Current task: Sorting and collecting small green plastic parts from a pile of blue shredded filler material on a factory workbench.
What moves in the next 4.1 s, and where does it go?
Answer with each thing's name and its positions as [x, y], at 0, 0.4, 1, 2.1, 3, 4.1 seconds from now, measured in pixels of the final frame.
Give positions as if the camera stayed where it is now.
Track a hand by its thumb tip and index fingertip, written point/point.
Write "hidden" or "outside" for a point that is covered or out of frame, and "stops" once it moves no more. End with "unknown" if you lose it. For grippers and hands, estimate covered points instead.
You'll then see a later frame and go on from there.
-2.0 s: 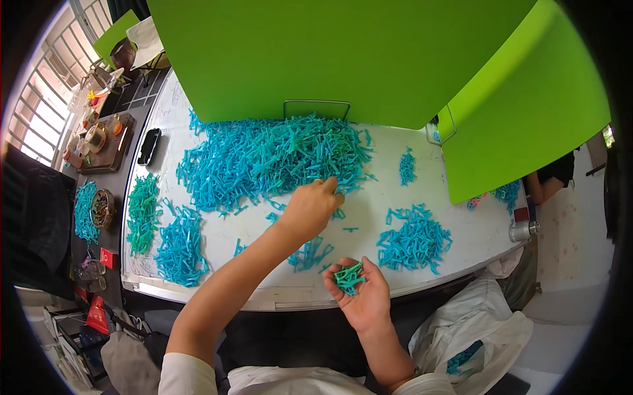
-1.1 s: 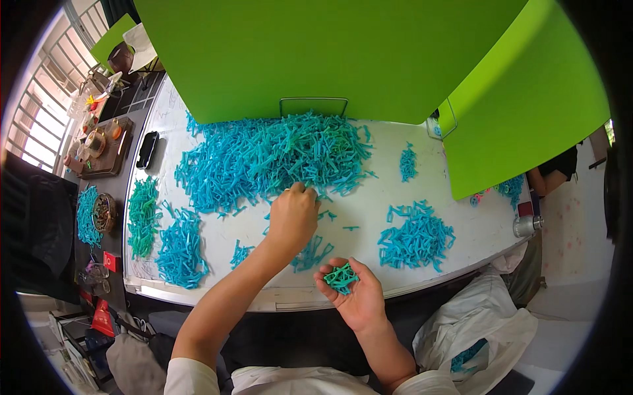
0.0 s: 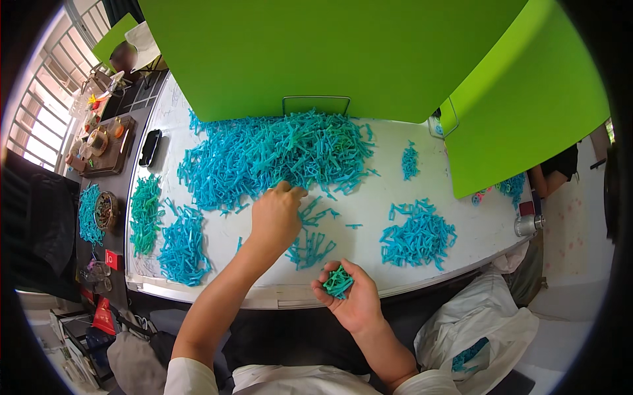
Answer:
bunch of small green plastic parts: [338, 283] [335, 287] [303, 334] [324, 329] [346, 310] [338, 286]
left hand: [296, 203]/[302, 197] [307, 206]/[306, 202] [302, 257]/[301, 253] [302, 277]/[303, 273] [309, 188]/[303, 184] [307, 213]/[315, 207]
right hand: [346, 261]/[331, 269] [343, 264]/[328, 272] [303, 313]/[287, 324] [324, 305]/[314, 322] [350, 284]/[340, 298] [349, 262]/[330, 269]

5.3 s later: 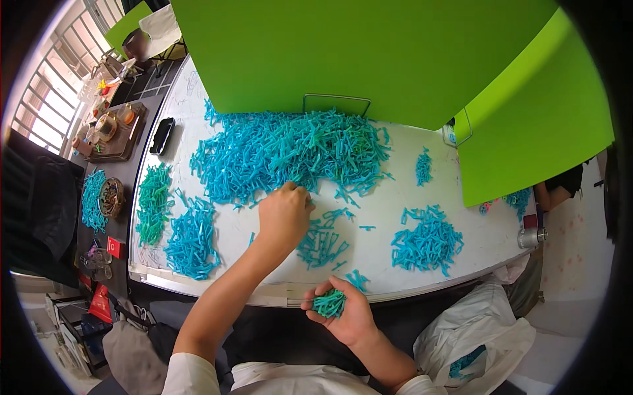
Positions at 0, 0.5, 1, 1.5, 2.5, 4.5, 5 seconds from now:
bunch of small green plastic parts: [329, 303] [339, 301] [329, 314] [325, 314] [327, 317] [331, 301] [340, 302]
left hand: [309, 207]/[304, 201] [314, 220]/[310, 210] [278, 228]/[270, 216] [280, 267]/[280, 258] [315, 205]/[313, 199] [279, 211]/[276, 209] [298, 208]/[293, 207]
right hand: [334, 278]/[321, 293] [346, 276]/[332, 288] [335, 289]/[320, 301] [330, 290]/[313, 303] [331, 292]/[316, 305] [335, 278]/[319, 289] [345, 277]/[331, 289]

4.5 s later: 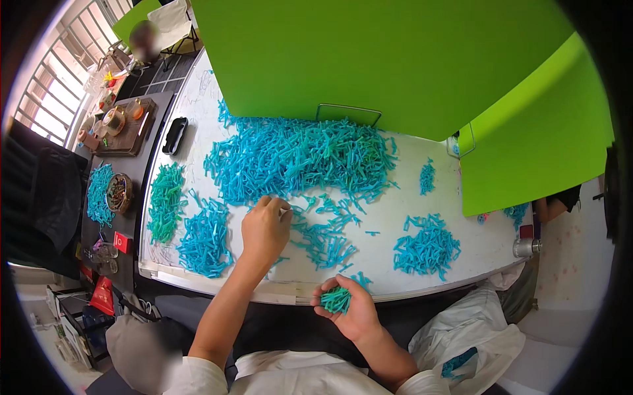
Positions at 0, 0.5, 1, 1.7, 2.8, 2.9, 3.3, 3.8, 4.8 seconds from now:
bunch of small green plastic parts: [336, 300] [345, 301] [336, 283] [417, 301] [389, 303] [388, 303] [387, 301] [386, 301] [353, 292]
left hand: [290, 214]/[287, 212] [308, 212]/[304, 210] [320, 264]/[319, 259] [323, 299]/[319, 297] [314, 287]/[310, 286] [314, 286]/[311, 285] [312, 230]/[310, 226] [316, 197]/[315, 194] [323, 213]/[326, 210]
right hand: [341, 279]/[326, 289] [350, 279]/[337, 289] [346, 257]/[327, 262] [430, 281]/[419, 285] [400, 282]/[388, 288] [400, 281]/[387, 287] [398, 280]/[385, 286] [396, 280]/[384, 286] [360, 270]/[346, 276]

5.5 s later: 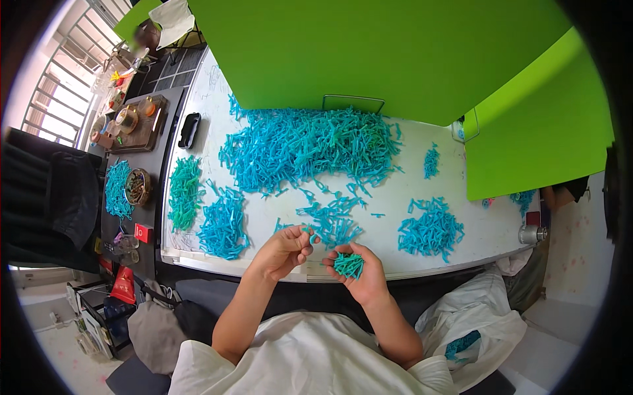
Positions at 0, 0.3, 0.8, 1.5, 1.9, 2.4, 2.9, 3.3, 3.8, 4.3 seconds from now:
bunch of small green plastic parts: [348, 265] [343, 265] [349, 266] [356, 258] [368, 262] stops
left hand: [307, 232]/[310, 234] [330, 263]/[332, 258] [325, 196]/[329, 190] [348, 247]/[352, 236] [372, 178]/[375, 172] [360, 193]/[361, 186] [370, 198]/[370, 189] [359, 200]/[358, 192] [366, 245]/[365, 237] [364, 191]/[364, 184]
right hand: [354, 243]/[339, 249] [348, 243]/[332, 246] [353, 244]/[341, 250] [364, 237]/[351, 240] [378, 240]/[365, 243] [375, 247]/[362, 250] [376, 248]/[364, 252] [375, 246]/[362, 250] [375, 241]/[364, 242] [375, 248]/[363, 250]

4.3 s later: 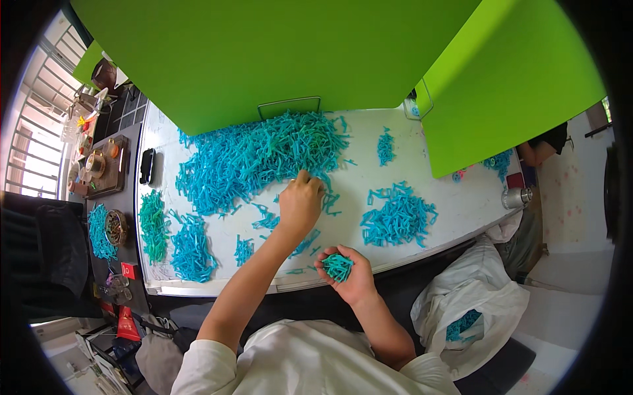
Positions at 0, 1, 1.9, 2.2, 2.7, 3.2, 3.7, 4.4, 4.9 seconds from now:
bunch of small green plastic parts: [337, 267] [339, 267] [334, 266] [334, 265] [337, 267] [338, 269] [338, 270] [329, 254] [328, 255]
left hand: [321, 192]/[319, 185] [328, 198]/[329, 198] [321, 261]/[327, 251] [306, 199]/[311, 184] [305, 182]/[306, 178] [306, 196]/[306, 194] [310, 194]/[313, 186] [317, 246]/[320, 236] [312, 250]/[312, 242]
right hand: [342, 247]/[329, 251] [344, 248]/[331, 251] [337, 243]/[323, 246] [340, 244]/[326, 248] [341, 247]/[328, 250] [343, 250]/[330, 252] [342, 250]/[329, 254] [334, 233]/[320, 234] [331, 234]/[320, 235]

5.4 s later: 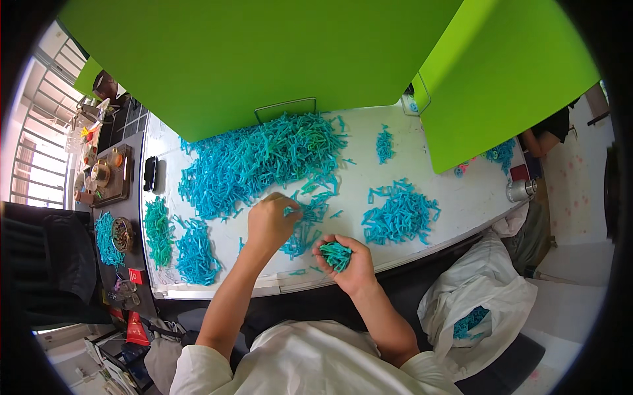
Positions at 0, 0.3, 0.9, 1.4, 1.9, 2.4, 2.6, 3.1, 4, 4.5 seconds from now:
bunch of small green plastic parts: [335, 256] [336, 259] [333, 258] [338, 259] [331, 259] [326, 263] [326, 263] [334, 263] [362, 256] [351, 256]
left hand: [297, 214]/[294, 209] [302, 196]/[300, 194] [314, 209]/[313, 203] [312, 211]/[310, 204] [286, 240]/[286, 231] [289, 253]/[284, 244] [289, 256]/[286, 247] [285, 264]/[283, 259] [289, 266]/[289, 262] [299, 191]/[298, 185]
right hand: [340, 236]/[327, 238] [340, 239]/[329, 242] [338, 237]/[325, 239] [343, 238]/[330, 242] [335, 240]/[321, 243] [330, 243]/[316, 246] [329, 244]/[315, 246] [338, 244]/[327, 247] [369, 237]/[357, 238] [357, 238]/[344, 239]

